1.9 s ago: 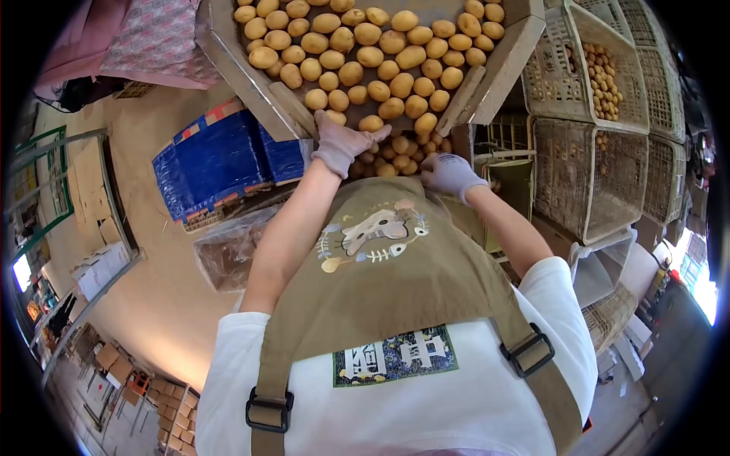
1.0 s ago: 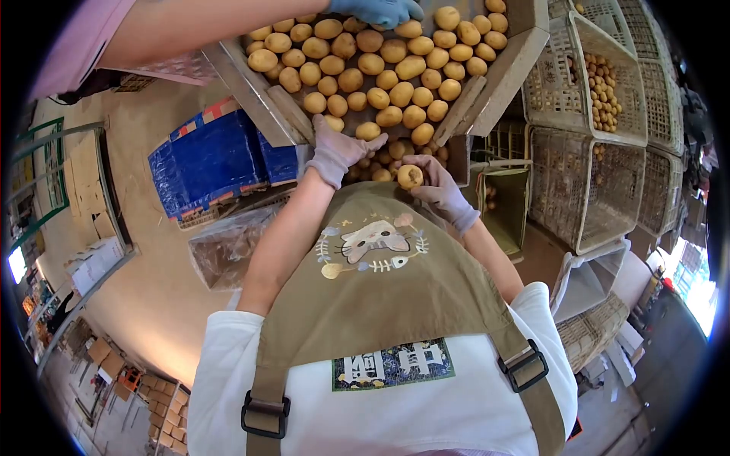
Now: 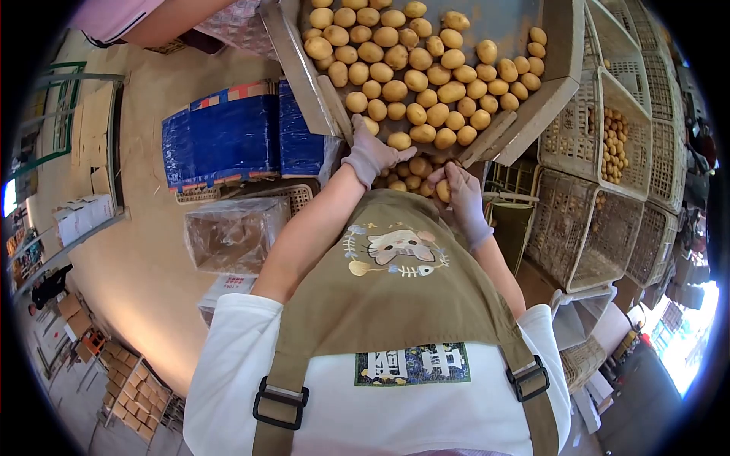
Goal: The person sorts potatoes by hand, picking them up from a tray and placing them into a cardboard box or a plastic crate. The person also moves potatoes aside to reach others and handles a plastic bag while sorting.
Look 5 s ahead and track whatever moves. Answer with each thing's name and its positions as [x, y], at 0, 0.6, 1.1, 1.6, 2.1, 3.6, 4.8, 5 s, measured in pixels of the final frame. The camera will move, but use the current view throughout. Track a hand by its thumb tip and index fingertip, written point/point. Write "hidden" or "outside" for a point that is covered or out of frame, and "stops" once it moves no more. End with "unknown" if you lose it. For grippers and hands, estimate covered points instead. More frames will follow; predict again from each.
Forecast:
white cardboard box with plastic liner: [234, 234] [234, 234] [234, 234] [234, 234] [234, 234] [234, 234] [241, 244] [255, 263]
left hand: [358, 111]/[390, 121] [364, 123]/[393, 120] [360, 121]/[393, 123] [359, 121]/[393, 126] [363, 121]/[394, 123] [375, 150]/[374, 143] [275, 262]/[270, 267] [270, 283]/[267, 282]
right hand: [442, 171]/[433, 178] [433, 154]/[432, 132] [431, 151]/[433, 137] [403, 84]/[395, 63] [386, 73]/[401, 48] [432, 140]/[431, 127] [381, 130]/[375, 100] [383, 128]/[377, 98]

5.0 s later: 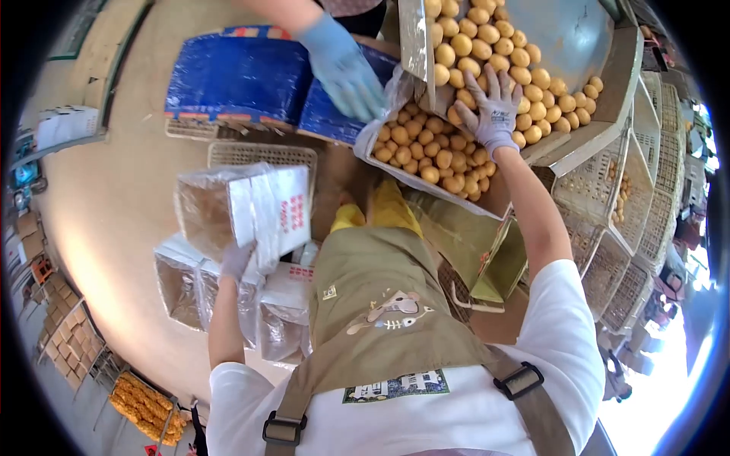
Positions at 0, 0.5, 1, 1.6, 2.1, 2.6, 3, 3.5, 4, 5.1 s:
white cardboard box with plastic liner: [243, 213] [237, 252] [260, 211] [334, 156] [381, 149] [436, 151] stops
blemished yellow potato: hidden hidden hidden hidden hidden [554, 68] [567, 78] [548, 64] hidden hidden
left hand: [255, 241]/[249, 240] [258, 276]/[254, 272] [307, 227]/[295, 227] [436, 171]/[429, 179] [477, 195]/[468, 194] [451, 102]/[466, 117] [441, 100]/[469, 130] [450, 98]/[478, 116] [452, 99]/[479, 123] [461, 95]/[499, 111]
right hand: [458, 102]/[465, 71] [461, 103]/[469, 72] [461, 104]/[468, 71] [459, 100]/[465, 68] [459, 103]/[467, 70] [464, 100]/[471, 71] [568, 81]/[568, 74] [552, 74]/[548, 58] [562, 217]/[573, 204] [534, 154]/[545, 133]

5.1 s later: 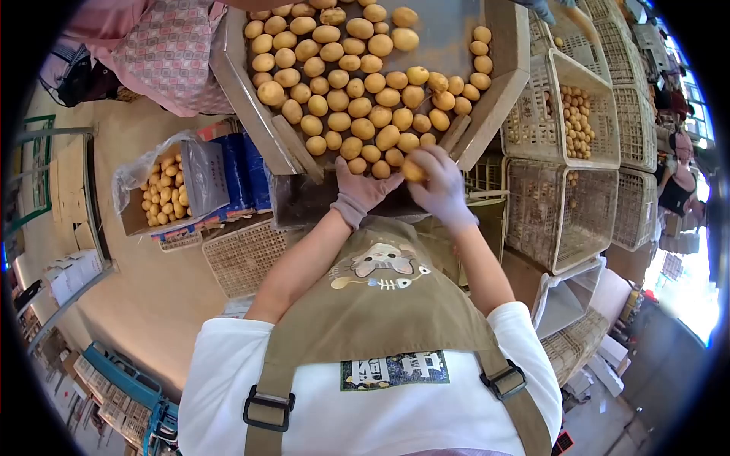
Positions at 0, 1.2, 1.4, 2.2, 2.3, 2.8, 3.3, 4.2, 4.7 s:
small greenish-yellow potato: [438, 82] [438, 82] [407, 93] hidden hidden hidden hidden hidden hidden
yellow potato: hidden hidden hidden [436, 68] [516, 64] hidden hidden hidden hidden
oval yellow potato: hidden hidden hidden hidden hidden [417, 132] [401, 137] [398, 143] hidden
left hand: [341, 150]/[382, 141] [338, 152]/[371, 144] [332, 156]/[368, 148] [325, 155]/[362, 143] [327, 153]/[363, 141] [340, 153]/[366, 146] [329, 152]/[367, 145] [340, 153]/[370, 144] [324, 151]/[361, 143]
right hand: [418, 178]/[416, 156] [412, 91]/[423, 70] [410, 93]/[426, 72] [432, 83]/[427, 62] [493, 83]/[496, 66] [411, 146]/[408, 132] [402, 149]/[401, 119] [403, 152]/[404, 129] [417, 114]/[416, 95]

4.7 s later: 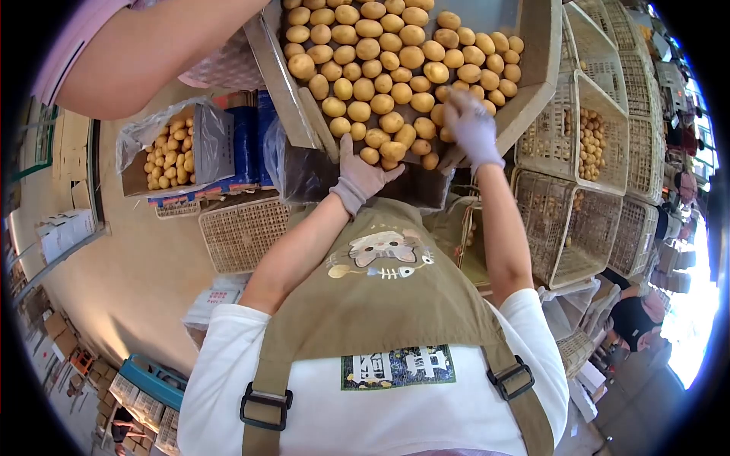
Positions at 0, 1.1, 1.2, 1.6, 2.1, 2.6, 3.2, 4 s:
oval pale yellow potato: hidden [457, 83] [457, 81] [480, 112] hidden hidden hidden hidden
left hand: [346, 131]/[383, 130] [350, 129]/[388, 130] [349, 131]/[386, 130] [350, 131]/[387, 132] [352, 131]/[387, 134] [350, 131]/[371, 131] [357, 137]/[372, 135] [363, 147]/[374, 144]
right hand: [445, 109]/[446, 91] [451, 84]/[465, 64] [452, 81]/[470, 60] [497, 110]/[479, 96] [433, 155]/[438, 134] [402, 142]/[406, 119] [400, 147]/[402, 116] [412, 141]/[415, 126]

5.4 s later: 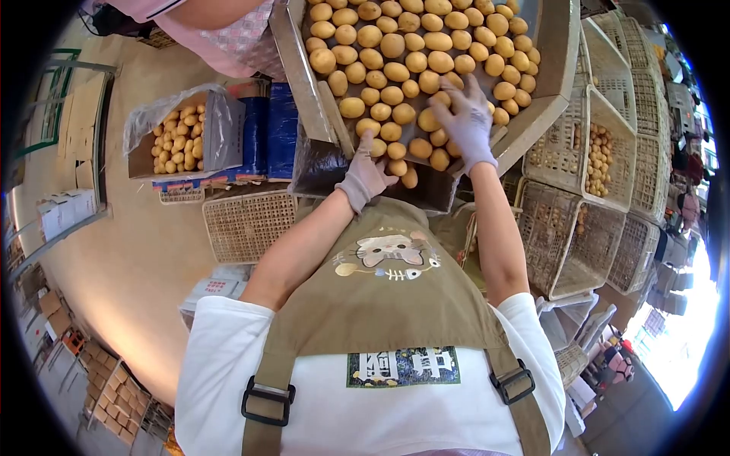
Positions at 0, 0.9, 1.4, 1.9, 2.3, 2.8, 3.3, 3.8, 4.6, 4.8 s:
yellow potato: hidden hidden hidden [495, 69] [488, 61] [562, 114] hidden hidden hidden hidden
right hand: [431, 103]/[442, 80] [431, 207]/[426, 193] [440, 218]/[438, 208] [454, 127]/[458, 112] [485, 66]/[484, 52] [547, 116]/[561, 96] [426, 146]/[425, 122] [468, 113]/[468, 102] [445, 152]/[444, 128] [446, 132]/[450, 118]

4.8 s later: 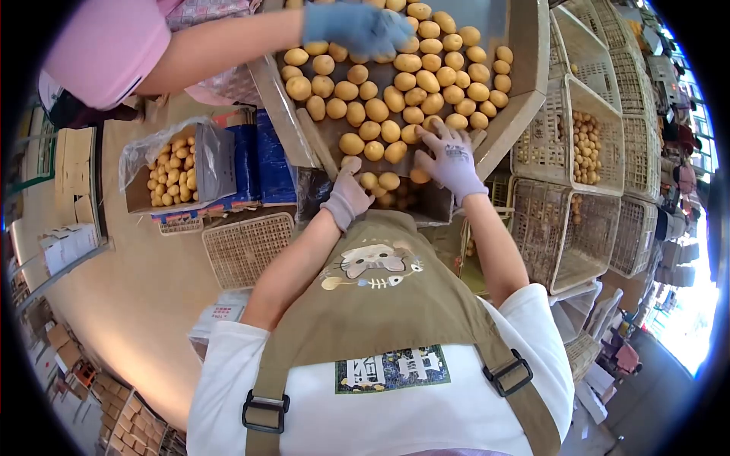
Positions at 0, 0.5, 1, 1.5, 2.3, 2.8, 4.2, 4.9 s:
left hand: [354, 154]/[370, 158] [338, 152]/[366, 152] [361, 160]/[371, 157] [342, 151]/[371, 155] [358, 156]/[371, 159] [337, 150]/[371, 151] [359, 165]/[364, 160] [335, 153]/[359, 153]
right hand: [423, 144]/[426, 130] [405, 166]/[403, 126] [427, 135]/[430, 113] [382, 154]/[380, 133] [406, 141]/[406, 120] [386, 187]/[384, 156] [394, 153]/[396, 125] [393, 174]/[385, 150]

